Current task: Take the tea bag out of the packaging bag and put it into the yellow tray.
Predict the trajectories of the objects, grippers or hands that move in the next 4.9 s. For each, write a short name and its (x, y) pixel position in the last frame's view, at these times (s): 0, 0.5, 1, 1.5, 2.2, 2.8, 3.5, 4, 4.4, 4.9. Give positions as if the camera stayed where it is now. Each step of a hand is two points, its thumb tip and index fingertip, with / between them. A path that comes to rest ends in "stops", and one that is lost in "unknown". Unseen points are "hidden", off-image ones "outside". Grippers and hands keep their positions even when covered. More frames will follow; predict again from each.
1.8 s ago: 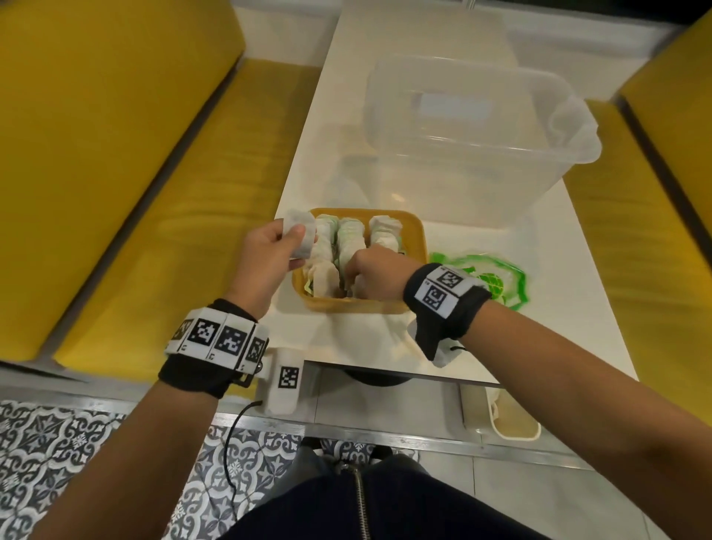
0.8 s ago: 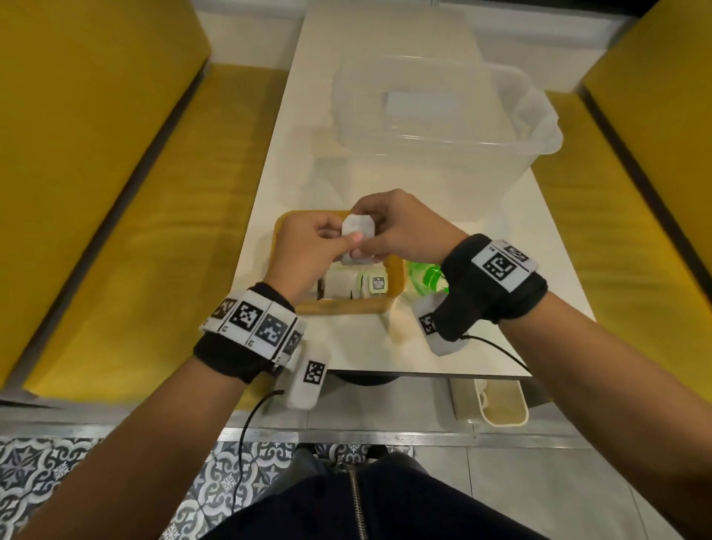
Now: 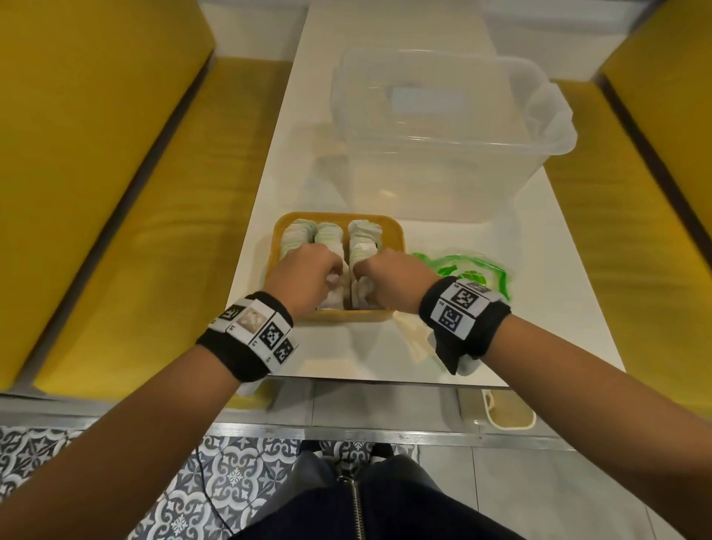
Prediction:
left hand: (332, 279)/(342, 274) (341, 306)/(320, 324) (345, 321)/(340, 320) (335, 292)/(334, 298) (303, 270)/(300, 270) (322, 310)/(315, 281) (325, 308)/(318, 289) (328, 229)/(335, 230) unknown
right hand: (375, 284)/(359, 281) (370, 294)/(354, 296) (379, 284)/(356, 287) (379, 280)/(361, 271) (347, 294)/(339, 284) (332, 301)/(324, 289) (335, 301)/(335, 290) (381, 216)/(367, 218) (362, 229)/(358, 232) (364, 221)/(359, 217)

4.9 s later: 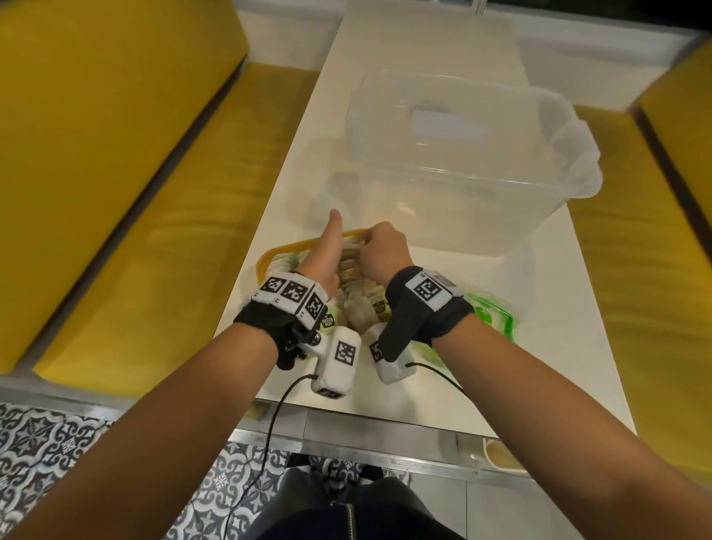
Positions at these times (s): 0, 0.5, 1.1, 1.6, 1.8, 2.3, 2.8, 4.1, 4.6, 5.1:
left hand: (339, 205)/(368, 241) (335, 207)/(360, 248) (337, 293)/(337, 300) (340, 270)/(349, 252) (351, 266)/(357, 257) (341, 307)/(346, 284) (347, 297)/(352, 280) (361, 291)/(358, 287) (352, 291)/(364, 281) (353, 303)/(351, 288)
right hand: (369, 245)/(365, 240) (394, 259)/(391, 250) (366, 303)/(353, 300) (385, 295)/(370, 294) (390, 296)/(371, 287) (379, 298)/(369, 285) (393, 291)/(377, 293) (379, 331)/(383, 327) (400, 306)/(402, 311) (405, 281)/(388, 270)

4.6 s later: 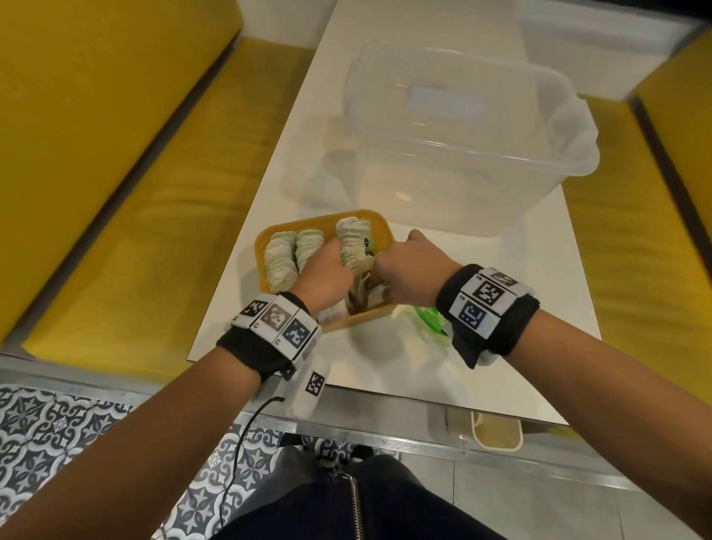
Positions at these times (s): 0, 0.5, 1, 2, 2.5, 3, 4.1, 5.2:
left hand: (347, 266)/(359, 257) (348, 278)/(346, 263) (360, 300)/(353, 306) (350, 290)/(346, 281) (361, 287)/(355, 301) (355, 298)/(366, 305) (344, 221)/(382, 241) (338, 219)/(383, 245)
right hand: (395, 282)/(396, 286) (400, 257)/(384, 246) (397, 265)/(382, 263) (395, 276)/(387, 264) (397, 282)/(385, 289) (394, 283)/(384, 286) (377, 271)/(375, 269) (394, 284)/(381, 249)

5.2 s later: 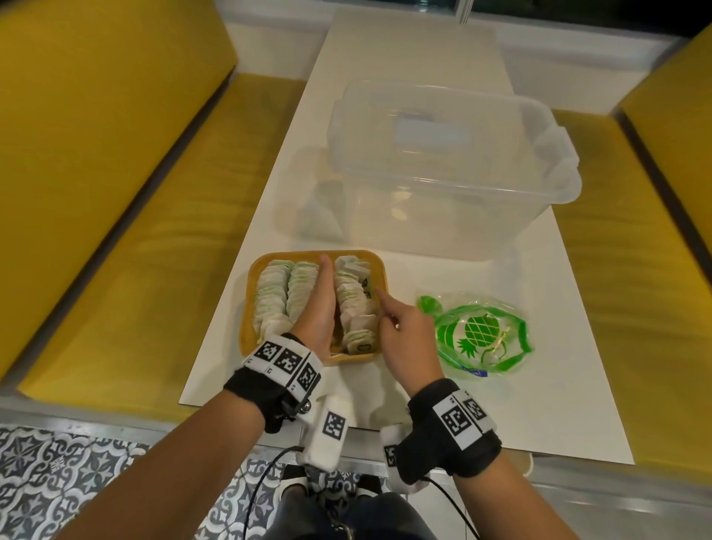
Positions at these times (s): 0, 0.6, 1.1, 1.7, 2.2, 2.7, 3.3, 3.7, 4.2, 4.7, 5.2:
left hand: (327, 255)/(374, 278) (340, 250)/(379, 275) (337, 242)/(366, 265) (334, 243)/(376, 270) (332, 239)/(373, 269) (339, 251)/(381, 286) (347, 264)/(377, 290) (333, 345)/(341, 336) (335, 365)/(343, 364) (315, 353)/(314, 347) (279, 313)/(285, 306)
right hand: (386, 316)/(372, 282) (379, 290)/(369, 291) (370, 268)/(364, 272) (371, 258)/(368, 263) (370, 260)/(365, 263) (374, 308)/(374, 309) (365, 333)/(356, 332) (380, 309)/(374, 308) (366, 307)/(353, 304) (314, 353)/(316, 354) (314, 326)/(309, 325)

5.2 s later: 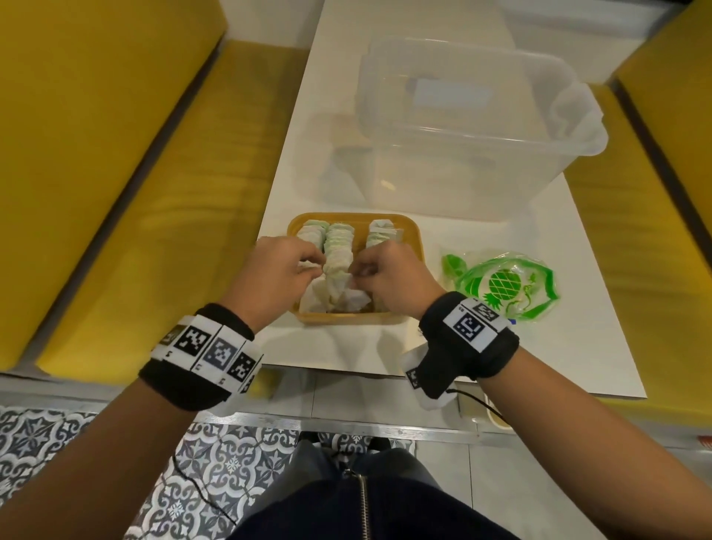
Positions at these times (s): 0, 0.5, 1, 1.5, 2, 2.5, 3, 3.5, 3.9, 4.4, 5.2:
white tea bag: hidden hidden hidden hidden hidden (346, 288) (390, 237) (405, 236) (373, 244) (361, 244) (336, 278)
left hand: (321, 269)/(325, 262) (310, 279)/(313, 280) (314, 284)/(315, 286) (321, 288)/(314, 287) (318, 286)/(317, 283) (327, 300)/(320, 280) (348, 291)/(361, 265) (347, 292)/(348, 286) (347, 291)/(351, 278) (345, 302)/(335, 270) (328, 281)/(343, 271)
right hand: (353, 281)/(349, 280) (335, 297)/(336, 293) (331, 298)/(335, 297) (330, 298)/(340, 292) (331, 306)/(344, 310) (346, 286)/(369, 288) (394, 242)/(400, 254) (406, 241)/(421, 248) (378, 254)/(378, 256) (363, 258)/(360, 257) (337, 301)/(343, 306)

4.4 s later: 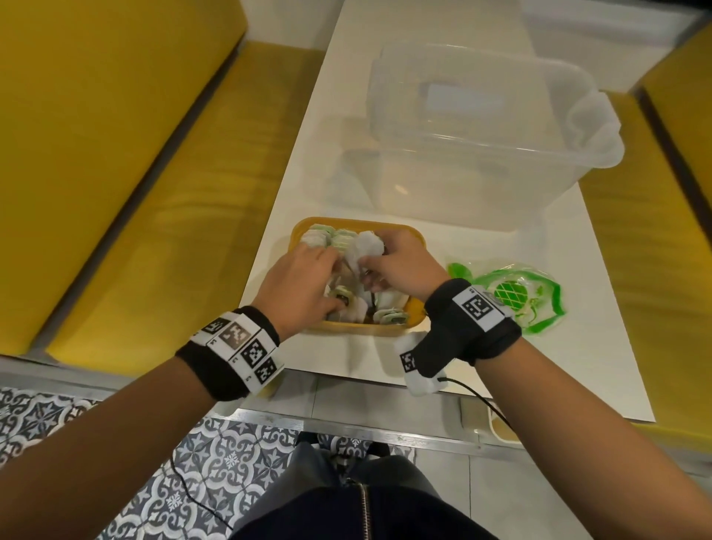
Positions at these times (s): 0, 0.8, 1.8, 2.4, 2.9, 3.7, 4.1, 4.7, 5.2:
white tea bag: (364, 249) (337, 282) hidden hidden hidden hidden hidden hidden hidden
left hand: (345, 306)/(336, 274) (329, 284)/(345, 276) (333, 280)/(331, 265) (340, 285)/(337, 279) (323, 294)/(326, 286) (326, 261)/(335, 252) (333, 217)/(331, 244) (337, 224)/(342, 253) (337, 221)/(346, 245)
right hand: (365, 264)/(361, 262) (337, 305)/(343, 311) (386, 255)/(368, 259) (365, 274)/(357, 277) (364, 269)/(358, 275) (380, 261)/(367, 268) (395, 261)/(376, 248) (427, 271)/(417, 262) (427, 275)/(415, 270)

